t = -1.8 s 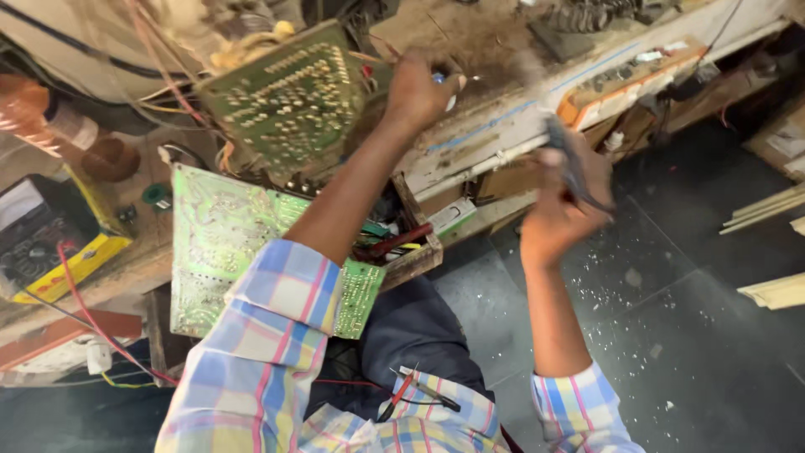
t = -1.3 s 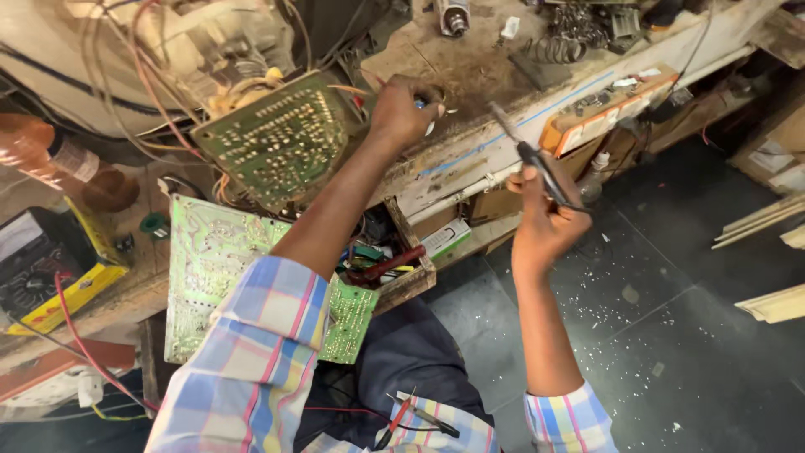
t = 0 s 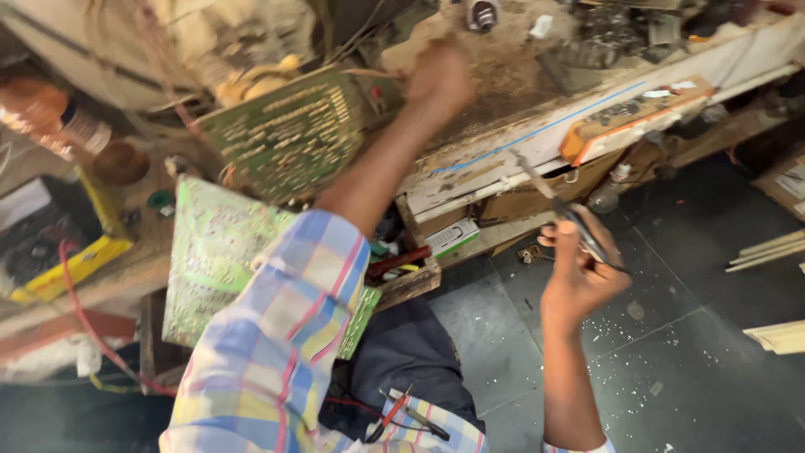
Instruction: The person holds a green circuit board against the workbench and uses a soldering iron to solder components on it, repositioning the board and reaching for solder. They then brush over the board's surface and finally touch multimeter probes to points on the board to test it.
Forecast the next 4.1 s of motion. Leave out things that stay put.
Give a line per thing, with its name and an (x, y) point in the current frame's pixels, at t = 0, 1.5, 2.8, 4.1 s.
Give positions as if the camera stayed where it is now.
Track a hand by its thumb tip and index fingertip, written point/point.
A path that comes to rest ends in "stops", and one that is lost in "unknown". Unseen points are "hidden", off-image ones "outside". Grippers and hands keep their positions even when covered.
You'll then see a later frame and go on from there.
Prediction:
soldering iron with black handle: (563, 211) (313, 391) (263, 392) (336, 344)
small blue solder wire spool: hidden (229, 365) (230, 369) (247, 421)
left hand: (471, 68)/(458, 43) (237, 343)/(236, 342) (234, 352)/(233, 348) (258, 405)/(255, 402)
right hand: (569, 221)/(579, 208) (321, 412)/(334, 388) (272, 402)/(265, 382) (354, 352)/(358, 351)

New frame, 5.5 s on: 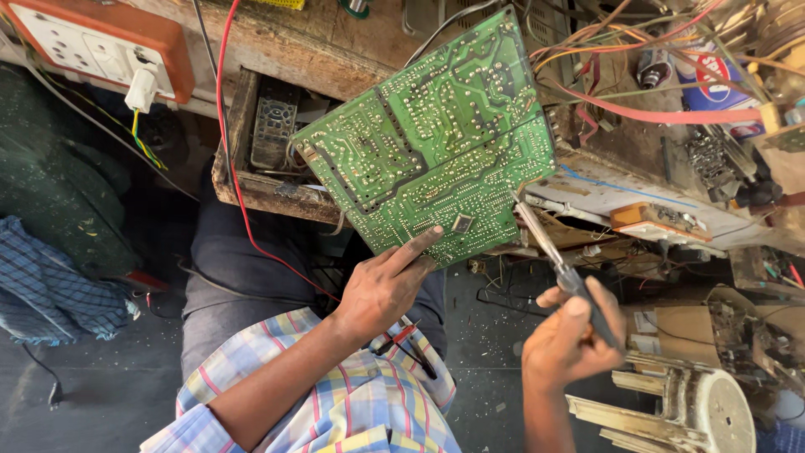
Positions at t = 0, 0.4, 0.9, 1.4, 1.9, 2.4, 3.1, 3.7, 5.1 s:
soldering iron with black handle: (566, 273) (528, 292) (523, 287) (522, 286) (520, 285) (520, 285) (575, 267) (566, 257) (568, 252)
small blue solder wire spool: hidden (437, 315) (419, 294) stops
left hand: (422, 276)/(430, 262) (457, 298)/(452, 306) (428, 263)/(445, 281) stops
right hand: (582, 302)/(595, 280) (526, 316)/(534, 307) (520, 310)/(528, 302) (520, 304)/(521, 301) (521, 308)/(523, 300) (518, 307)/(519, 301) (616, 283)/(598, 272) (608, 274)/(587, 266) (614, 264)/(589, 263)

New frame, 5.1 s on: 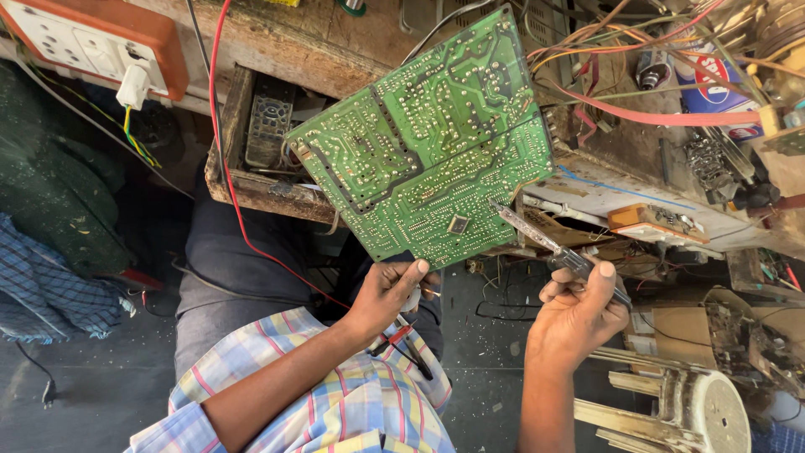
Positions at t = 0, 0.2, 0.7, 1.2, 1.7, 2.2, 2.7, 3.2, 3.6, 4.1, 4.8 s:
soldering iron with black handle: (562, 255) (563, 250) (572, 262) (542, 288) (521, 293) (522, 294) (548, 288) (560, 290) (578, 300) (549, 295) (570, 295)
small blue solder wire spool: (410, 298) (410, 297) (411, 297) (410, 296) (412, 296) (412, 296) (411, 297) (412, 296) (448, 324) (472, 312) (497, 317)
left hand: (423, 265)/(437, 284) (423, 265)/(436, 284) (425, 264)/(435, 286) (424, 263)/(434, 284) (425, 265)/(435, 286) (425, 264)/(435, 286) (424, 264)/(434, 285) (427, 266)/(433, 287) (476, 330)/(469, 328) (510, 321)/(508, 321) (534, 323)/(534, 322)
right hand: (608, 268)/(583, 267) (610, 258)/(585, 265) (618, 276)/(591, 272) (571, 308)/(567, 289) (522, 314)/(544, 301) (522, 314)/(545, 301) (572, 307)/(568, 293) (589, 314)/(581, 296) (572, 329)/(585, 311) (524, 325)/(555, 314) (548, 322)/(573, 321)

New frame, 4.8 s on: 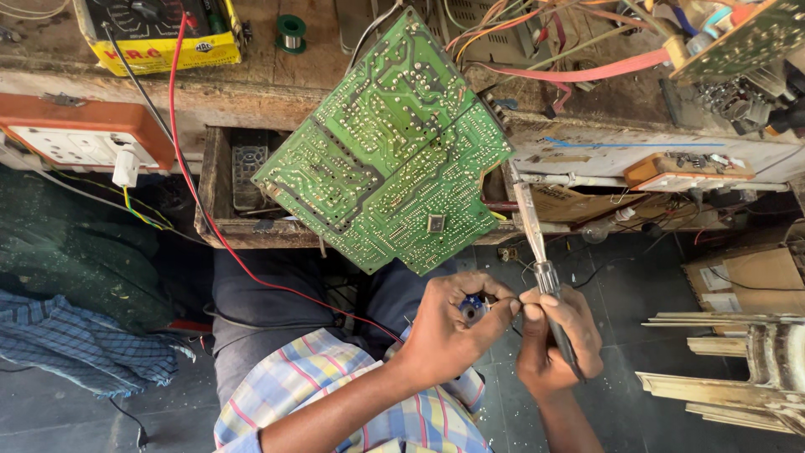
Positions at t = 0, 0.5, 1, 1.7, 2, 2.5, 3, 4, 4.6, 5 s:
soldering iron with black handle: (545, 272) (540, 269) (546, 258) (549, 251) (548, 248) (544, 249) (544, 250) (566, 255) (578, 273) (567, 274)
small blue solder wire spool: (473, 308) (466, 305) (459, 304) (478, 302) (473, 295) (465, 297) (463, 295) (438, 270) (432, 244) (427, 238)
left hand: (510, 307)/(512, 306) (506, 303)/(505, 307) (493, 305)/(487, 305) (486, 293)/(483, 280) (482, 293)/(481, 284) (493, 291)/(479, 288) (488, 295)/(482, 296) (463, 262)/(460, 260) (452, 230)/(450, 226) (447, 226)/(444, 223)
right hand: (531, 303)/(549, 298) (520, 304)/(549, 292) (522, 296)/(554, 278) (528, 279)/(549, 266) (527, 277)/(547, 263) (523, 277)/(546, 265) (524, 279)/(546, 264) (551, 294)/(570, 269) (596, 304)/(615, 279) (589, 301)/(606, 278)

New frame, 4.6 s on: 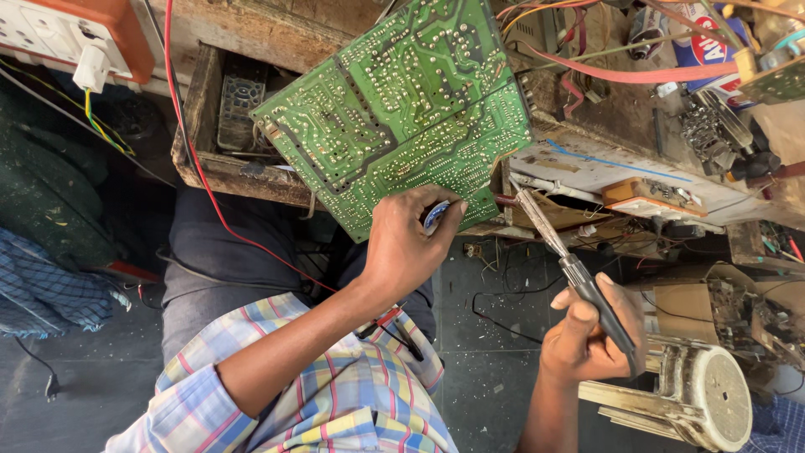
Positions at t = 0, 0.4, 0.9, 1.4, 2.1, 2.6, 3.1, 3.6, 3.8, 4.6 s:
soldering iron with black handle: (572, 268) (563, 268) (555, 268) (544, 259) (532, 259) (527, 263) (548, 265) (538, 254) (541, 252) (551, 232)
right hand: (587, 299)/(605, 279) (581, 295)/(599, 276) (572, 291)/(590, 275) (559, 286)/(577, 266) (542, 282)/(561, 267) (534, 285)/(556, 268) (562, 292)/(578, 272) (553, 279)/(569, 261) (559, 277)/(572, 258) (549, 243)/(569, 230)

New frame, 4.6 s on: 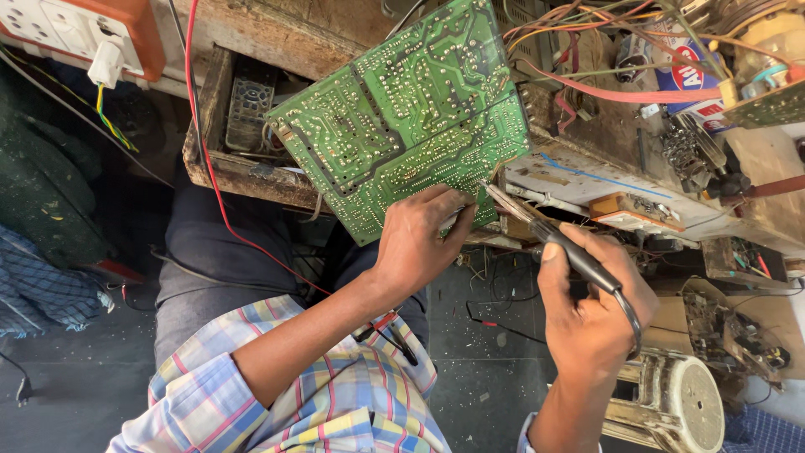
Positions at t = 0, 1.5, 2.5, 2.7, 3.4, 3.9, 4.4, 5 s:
soldering iron with black handle: (553, 235) (557, 243) (553, 249) (553, 253) (542, 277) (537, 277) (520, 286) (519, 285)
large green circuit board: (406, 125) (417, 127) (417, 138) (416, 142) (422, 145) (422, 148) (420, 153) (425, 155)
left hand: (470, 209)/(470, 202) (467, 211)/(465, 205) (457, 217)/(458, 208) (453, 223)/(457, 213) (461, 228)/(464, 221) stops
right hand: (551, 245)/(570, 233) (561, 254)/(580, 239) (560, 262)/(577, 247) (561, 267)/(577, 252) (551, 291)/(567, 275) (543, 289)/(561, 275) (515, 296)/(533, 282) (513, 301)/(532, 289)

